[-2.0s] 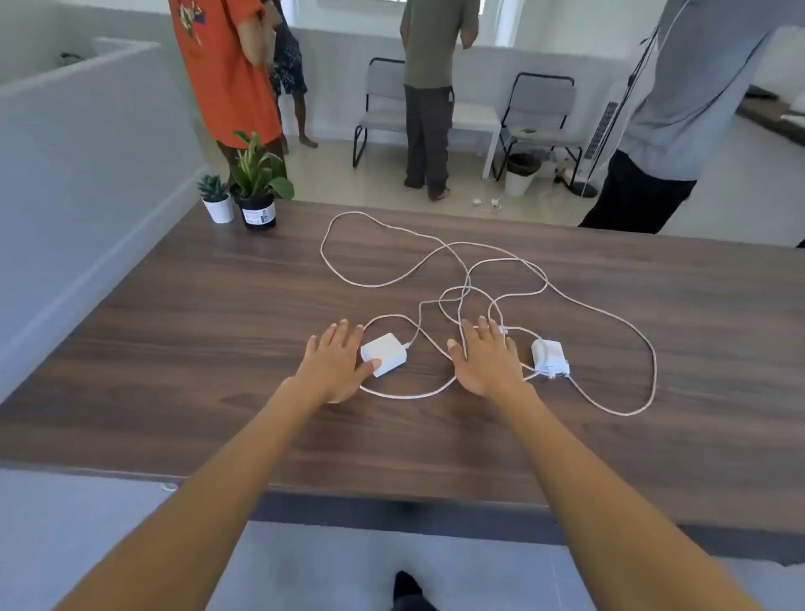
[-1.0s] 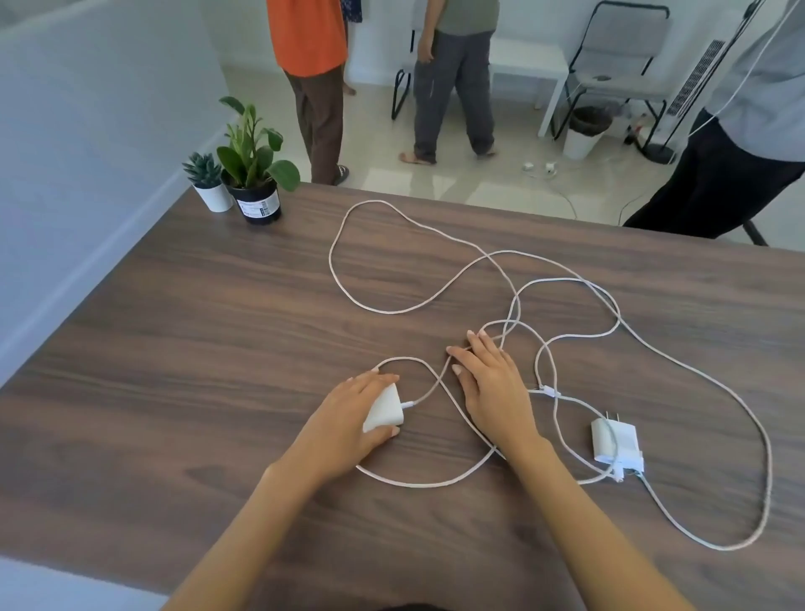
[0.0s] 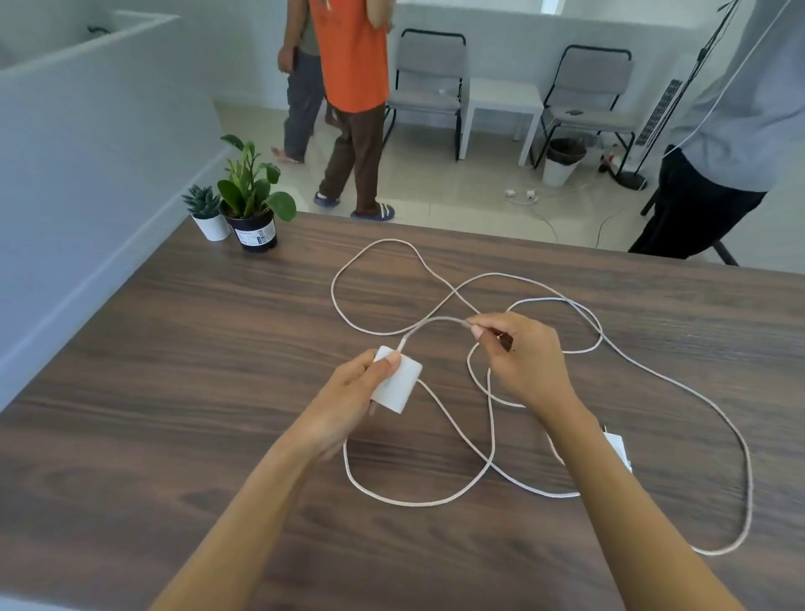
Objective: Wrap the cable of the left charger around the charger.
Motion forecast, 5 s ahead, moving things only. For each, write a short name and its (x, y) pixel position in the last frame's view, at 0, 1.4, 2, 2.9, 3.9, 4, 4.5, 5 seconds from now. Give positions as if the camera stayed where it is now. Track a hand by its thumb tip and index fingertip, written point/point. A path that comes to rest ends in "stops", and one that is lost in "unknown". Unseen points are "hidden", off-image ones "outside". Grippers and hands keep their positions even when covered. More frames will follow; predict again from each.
white charger block: (396, 380) (426, 319) (409, 330) (437, 347) (411, 319) (413, 325) (436, 363) (453, 383)
light grey charger cable: (478, 324) (463, 371) (445, 399) (461, 306) (437, 389) (451, 379) (471, 321) (463, 315)
left hand: (398, 355)/(414, 367) (415, 316)/(412, 289) (402, 326)/(396, 298) (426, 344)/(423, 313) (407, 313)/(397, 292) (410, 322)/(400, 296) (432, 360)/(431, 324) (446, 381)/(445, 339)
right hand: (476, 328)/(462, 325) (451, 377)/(441, 359) (432, 399)/(426, 399) (453, 310)/(448, 307) (433, 391)/(430, 390) (443, 382)/(441, 385) (463, 324)/(467, 321) (453, 309)/(457, 305)

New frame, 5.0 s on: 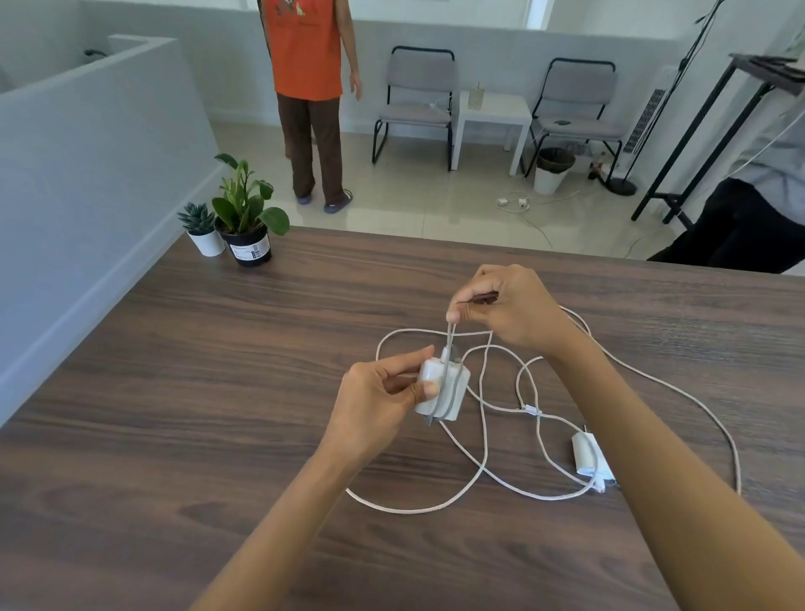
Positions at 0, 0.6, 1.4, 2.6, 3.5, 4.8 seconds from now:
white charger block: (443, 389) (430, 391) (368, 309) (432, 393) (386, 317) (432, 387)
light grey charger cable: (453, 322) (469, 308) (434, 386) (452, 340) (411, 385) (450, 339)
left hand: (436, 387)/(435, 346) (416, 392)/(414, 347) (356, 308)/(341, 291) (420, 393)/(417, 352) (375, 316)/(364, 300) (417, 385)/(415, 351)
right hand: (442, 317)/(444, 313) (465, 306)/(465, 303) (433, 393)/(430, 378) (446, 327)/(442, 317) (412, 391)/(408, 383) (446, 318)/(440, 307)

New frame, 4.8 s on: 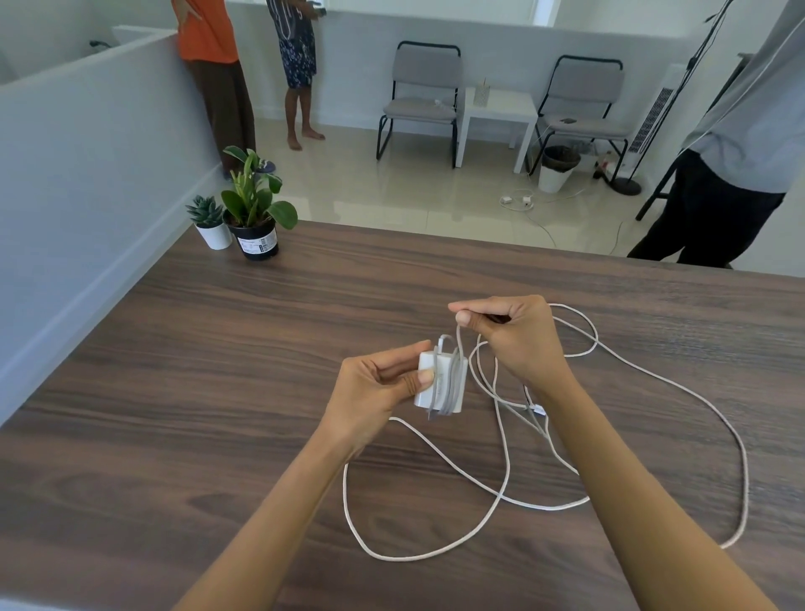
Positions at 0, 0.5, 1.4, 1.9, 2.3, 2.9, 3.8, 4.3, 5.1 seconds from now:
white charger block: (441, 383) (434, 362) (435, 351) (454, 363) (431, 324) (424, 318) (453, 356) (455, 370) (446, 353)
light grey charger cable: (460, 335) (448, 324) (449, 334) (464, 335) (441, 346) (420, 379) (459, 316) (458, 327) (452, 352)
left hand: (427, 380)/(425, 347) (426, 353)/(416, 333) (434, 341)/(417, 318) (442, 362)/(431, 327) (415, 324)/(406, 289) (418, 316)/(408, 288) (441, 352)/(440, 314) (447, 365)/(442, 327) (433, 347)/(427, 309)
right hand: (457, 314)/(451, 303) (448, 303)/(441, 292) (451, 317)/(438, 304) (467, 293)/(459, 276) (442, 356)/(438, 361) (426, 387)/(423, 387) (457, 283)/(458, 284) (451, 292)/(457, 290) (451, 336)/(448, 336)

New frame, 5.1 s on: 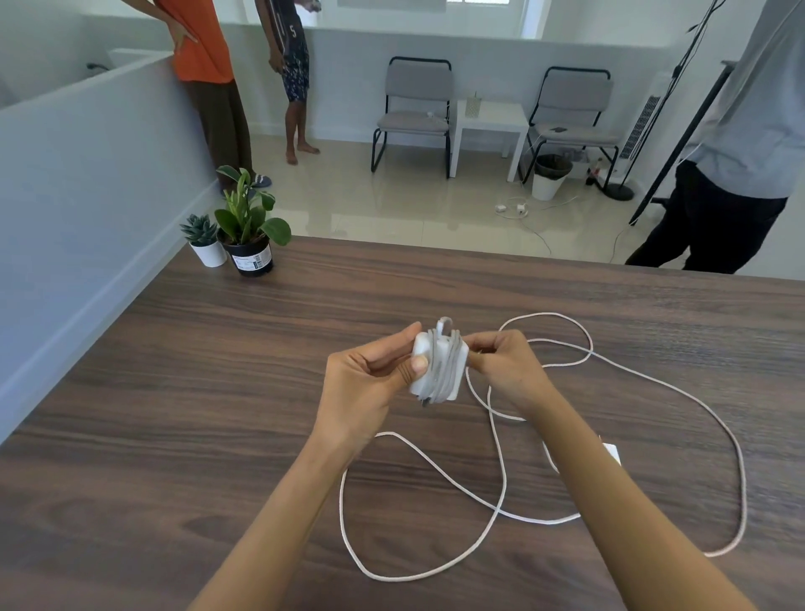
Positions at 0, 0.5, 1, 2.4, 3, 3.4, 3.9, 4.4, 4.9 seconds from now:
white charger block: (439, 368) (400, 335) (426, 372) (385, 319) (417, 360) (435, 374) (424, 352) (399, 329) (417, 362)
light grey charger cable: (445, 365) (404, 382) (440, 353) (398, 368) (427, 360) (443, 355) (428, 351) (405, 349) (425, 362)
left hand: (426, 362)/(419, 324) (391, 328)/(379, 304) (420, 366)/(412, 333) (371, 314)/(361, 297) (410, 357)/(400, 324) (421, 370)/(415, 334) (405, 348)/(398, 318) (386, 323)/(374, 309) (412, 357)/(398, 331)
right hand: (445, 349)/(441, 350) (409, 412)/(409, 414) (448, 318)/(455, 324) (404, 400)/(400, 390) (424, 359)/(442, 359) (445, 307)/(452, 313) (440, 349)/(429, 362) (407, 406)/(436, 427) (428, 347)/(444, 351)

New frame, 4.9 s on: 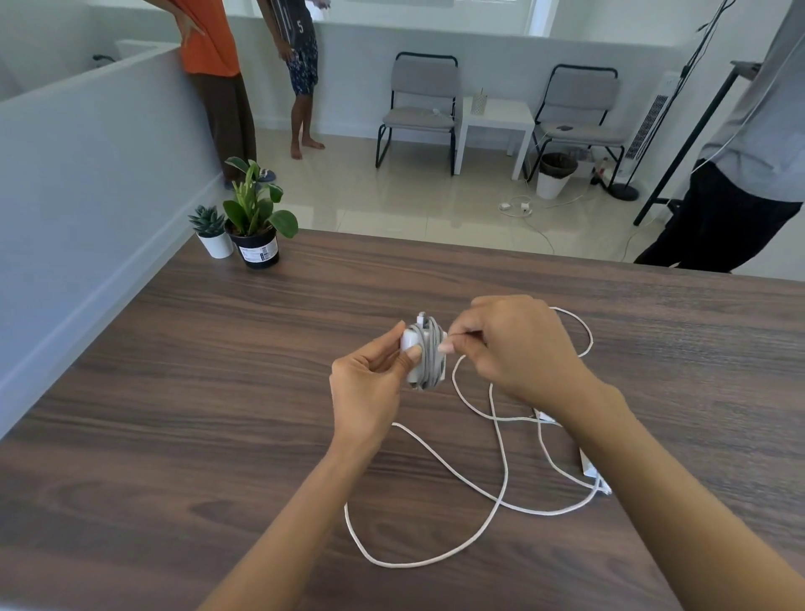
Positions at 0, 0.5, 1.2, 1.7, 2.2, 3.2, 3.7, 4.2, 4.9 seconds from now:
white charger block: (423, 353) (443, 368) (410, 300) (420, 338) (444, 366) (424, 348) (424, 346) (419, 341) (412, 343)
light grey charger cable: (431, 353) (447, 362) (413, 313) (425, 338) (447, 361) (424, 345) (425, 346) (421, 329) (403, 323)
left hand: (418, 348)/(404, 323) (432, 362)/(422, 331) (398, 295)/(386, 282) (414, 335)/(400, 311) (431, 362)/(424, 331) (404, 342)/(405, 318) (409, 343)/(401, 311) (428, 344)/(415, 314) (413, 334)/(391, 309)
right hand: (435, 338)/(450, 342) (440, 313)/(447, 315) (419, 373)/(419, 390) (426, 341)/(437, 349) (439, 309)/(445, 312) (439, 352)/(431, 338) (437, 351)/(415, 350) (425, 359)/(422, 332) (406, 372)/(427, 331)

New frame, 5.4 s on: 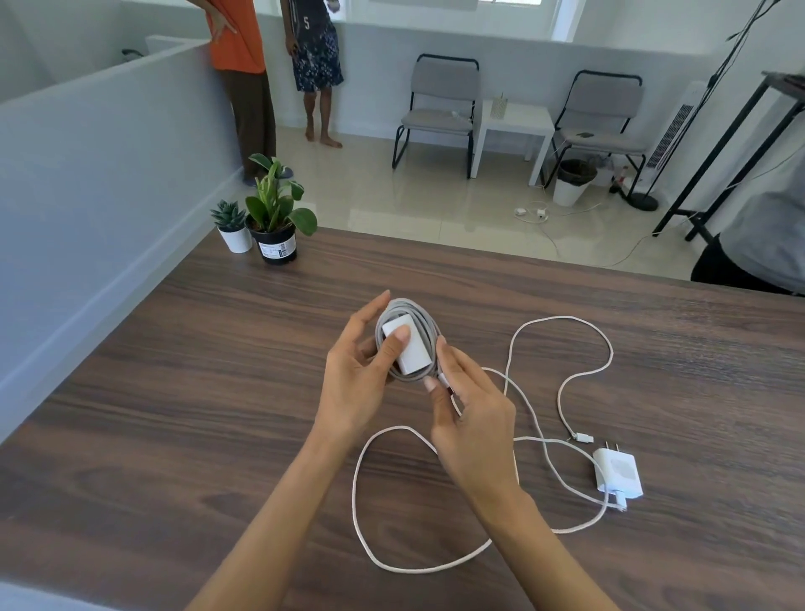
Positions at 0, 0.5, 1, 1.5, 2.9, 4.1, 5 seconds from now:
white charger block: (406, 343) (402, 352) (407, 356) (415, 369) (408, 365) (414, 397) (409, 368)
light grey charger cable: (420, 328) (418, 348) (424, 355) (419, 366) (412, 362) (412, 385) (413, 366)
left hand: (405, 330)/(394, 295) (406, 342)/(405, 306) (404, 342)/(411, 311) (412, 338)/(435, 333) (404, 334)/(433, 322) (411, 361)/(449, 355) (402, 337)/(433, 322)
right hand: (439, 376)/(444, 340) (425, 393)/(430, 355) (448, 358)/(450, 346) (450, 341)/(442, 336) (435, 382)/(413, 360) (445, 267)/(432, 269) (452, 363)/(440, 362)

